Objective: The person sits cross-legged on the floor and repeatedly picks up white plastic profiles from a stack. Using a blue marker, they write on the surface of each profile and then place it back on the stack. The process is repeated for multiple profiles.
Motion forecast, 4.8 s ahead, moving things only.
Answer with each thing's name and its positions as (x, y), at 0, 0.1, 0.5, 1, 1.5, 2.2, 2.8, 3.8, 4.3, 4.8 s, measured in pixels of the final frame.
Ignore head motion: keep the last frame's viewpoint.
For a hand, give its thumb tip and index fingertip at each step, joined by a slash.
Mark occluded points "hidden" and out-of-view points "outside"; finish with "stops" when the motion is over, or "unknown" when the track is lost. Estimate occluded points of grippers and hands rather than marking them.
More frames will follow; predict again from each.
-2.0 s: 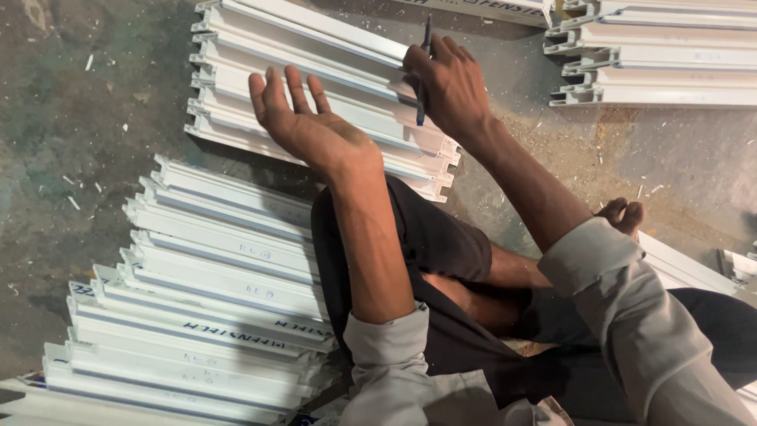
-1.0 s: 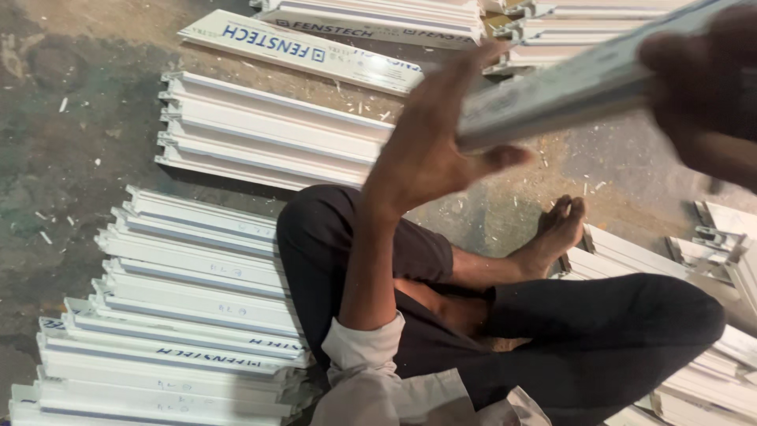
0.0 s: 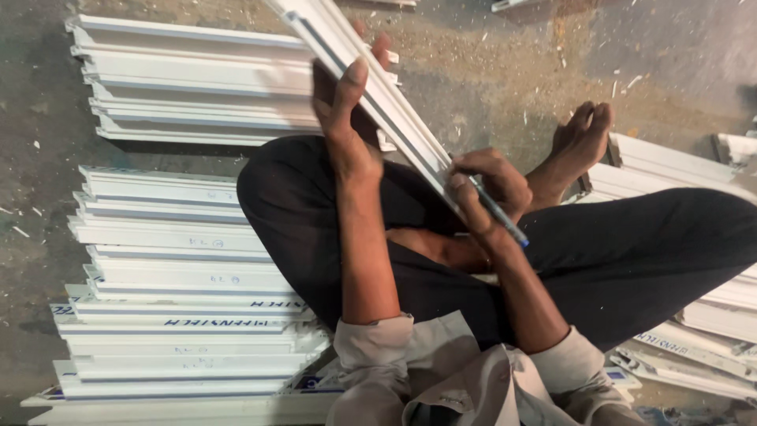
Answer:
blue marker: (497, 211) (498, 203) (469, 191) (474, 198) (468, 196) (472, 196) (469, 196) (475, 217) (484, 224) (479, 225)
white plastic profile: (369, 95) (363, 110) (399, 133) (403, 132) (404, 136) (403, 135) (407, 135) stops
left hand: (350, 71)/(343, 27) (353, 81)/(315, 40) (384, 64)/(386, 53) (369, 60)/(393, 78) (371, 70)/(396, 77) (373, 68)/(396, 78) (370, 66)/(389, 82) (365, 69)/(388, 84) (364, 67)/(386, 86) (358, 73)/(383, 82)
right hand: (465, 181)/(464, 167) (464, 180)/(460, 159) (439, 176)/(448, 156) (439, 173)/(447, 175) (434, 169)/(443, 171) (438, 168)/(448, 172) (434, 172)/(445, 176) (441, 187)/(446, 188) (449, 195)/(454, 192) (445, 198)/(453, 195)

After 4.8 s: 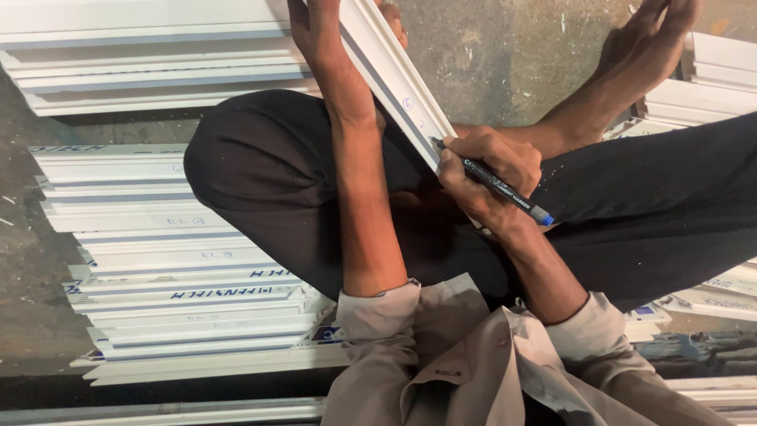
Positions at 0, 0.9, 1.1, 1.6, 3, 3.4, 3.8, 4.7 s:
blue marker: (493, 182) (550, 164) (562, 156) (519, 175) (480, 156) (481, 154) (481, 157) (487, 170)
white plastic profile: (396, 85) (391, 91) (421, 74) (424, 61) (396, 68) (397, 68) (398, 70) (396, 79)
left hand: outside (282, 16)/outside (292, 13)/outside outside (298, 9)/(385, 5) (295, 5)/(387, 0) (299, 5)/(386, 6) (292, 11)/(383, 7)
right hand: (451, 149)/(461, 146) (515, 114)/(508, 108) (532, 105)/(519, 79) (486, 137)/(504, 131) (450, 131)/(465, 135) (453, 127)/(466, 131) (452, 131)/(465, 137) (460, 145)/(472, 151)

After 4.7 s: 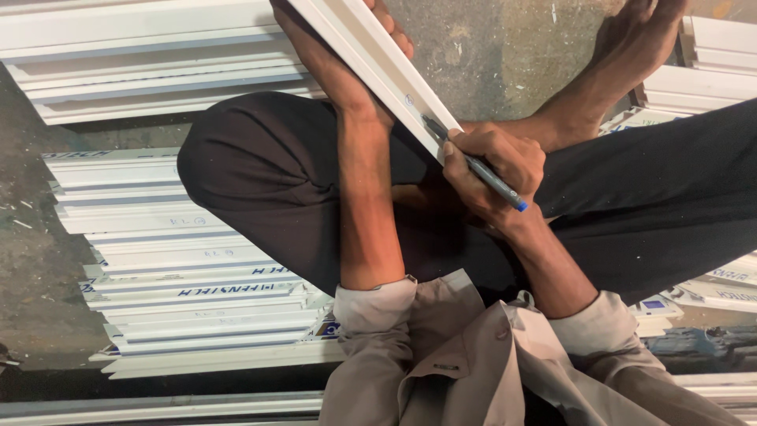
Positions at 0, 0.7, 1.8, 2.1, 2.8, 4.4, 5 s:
blue marker: (477, 164) (484, 172) (482, 167) (536, 136) (524, 45) outside (576, 203)
white plastic profile: (383, 77) (388, 77) (387, 77) (394, 87) outside hidden hidden
left hand: (279, 15)/(368, 6) (286, 12)/(367, 6) (289, 11)/outside (279, 11)/outside outside (271, 1)/outside (295, 2)/outside
right hand: (449, 141)/(461, 146) (459, 148)/(467, 154) (459, 143)/(470, 146) (522, 120)/(526, 96) (466, 91)/(491, 2) outside (519, 169)/(506, 140)

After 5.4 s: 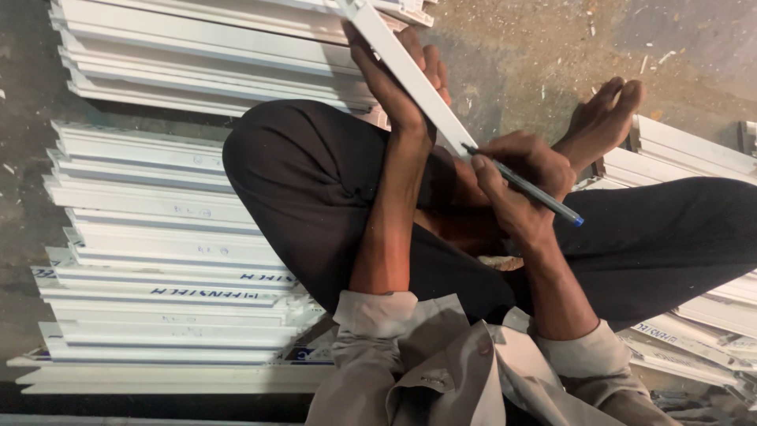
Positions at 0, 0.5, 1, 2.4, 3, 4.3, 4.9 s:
blue marker: (525, 186) (523, 165) (533, 165) (536, 184) (549, 191) (566, 179) (533, 190)
white plastic profile: (423, 97) (422, 87) (426, 88) (427, 97) (433, 101) (438, 110) (446, 106)
left hand: (346, 36)/(410, 62) (351, 48)/(420, 64) (355, 48)/(419, 62) (355, 51)/(416, 54) (353, 51)/(418, 64) (364, 38)/(432, 58) (383, 23)/(420, 20)
right hand: (483, 156)/(490, 141) (478, 140)/(480, 134) (483, 140)/(485, 135) (489, 156)/(492, 154) (497, 164)/(500, 162) (521, 148)/(517, 135) (506, 147)/(498, 130)

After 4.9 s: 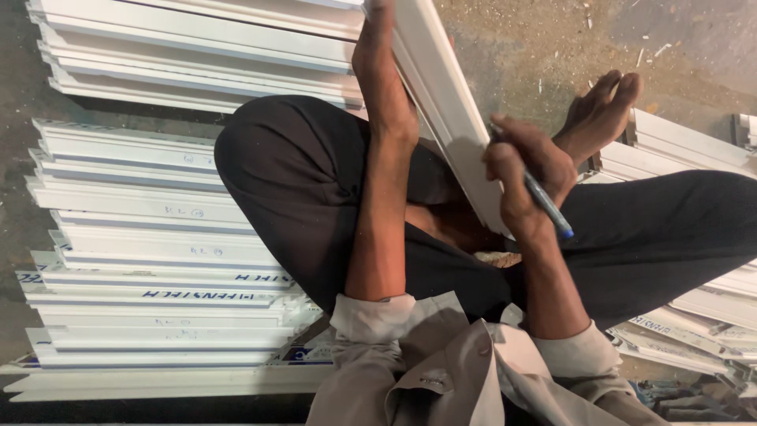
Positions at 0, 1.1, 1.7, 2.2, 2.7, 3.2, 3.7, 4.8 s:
blue marker: (532, 186) (518, 162) (518, 163) (531, 174) (528, 172) (535, 178) (532, 175) (493, 197)
white plastic profile: (444, 101) (436, 102) (432, 102) (447, 96) (446, 95) (448, 101) (453, 105) (424, 90)
left hand: (378, 15)/(416, 12) (405, 21)/(414, 23) (403, 26)/(411, 21) (404, 14)/(412, 17) (402, 11)/(410, 20) (401, 13)/(409, 24) (398, 20)/(409, 33) (385, 8)/outside
right hand: (505, 143)/(496, 125) (480, 134)/(485, 137) (477, 136)/(483, 137) (486, 149)/(486, 139) (481, 148)/(481, 141) (488, 152)/(489, 145) (485, 150)/(485, 147) (457, 189)/(486, 145)

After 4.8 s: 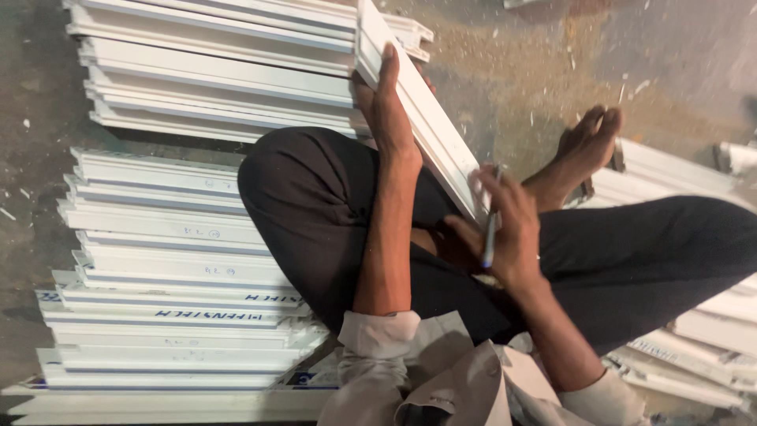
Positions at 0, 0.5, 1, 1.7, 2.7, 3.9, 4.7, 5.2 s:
blue marker: (492, 219) (502, 46) (379, 45) (330, 24) hidden (496, 165) stops
white plastic profile: (426, 118) (420, 2) hidden hidden outside hidden hidden hidden
white plastic profile: (248, 24) (248, 24) (248, 24) (260, 36) (753, 74) (412, 96) stops
left hand: (391, 52)/(387, 45) (360, 60)/(353, 34) (351, 74)/(341, 66) (334, 99)/(298, 102) (669, 95)/outside (364, 37)/(386, 40) (358, 45)/(384, 54) (358, 48)/(386, 53)
right hand: (458, 212)/(484, 170) (464, 24)/(468, 0) (345, 35)/(344, 17) (336, 47)/(327, 39) (725, 157)/outside (457, 144)/(461, 134) (454, 147)/(459, 146) (453, 147)/(462, 152)

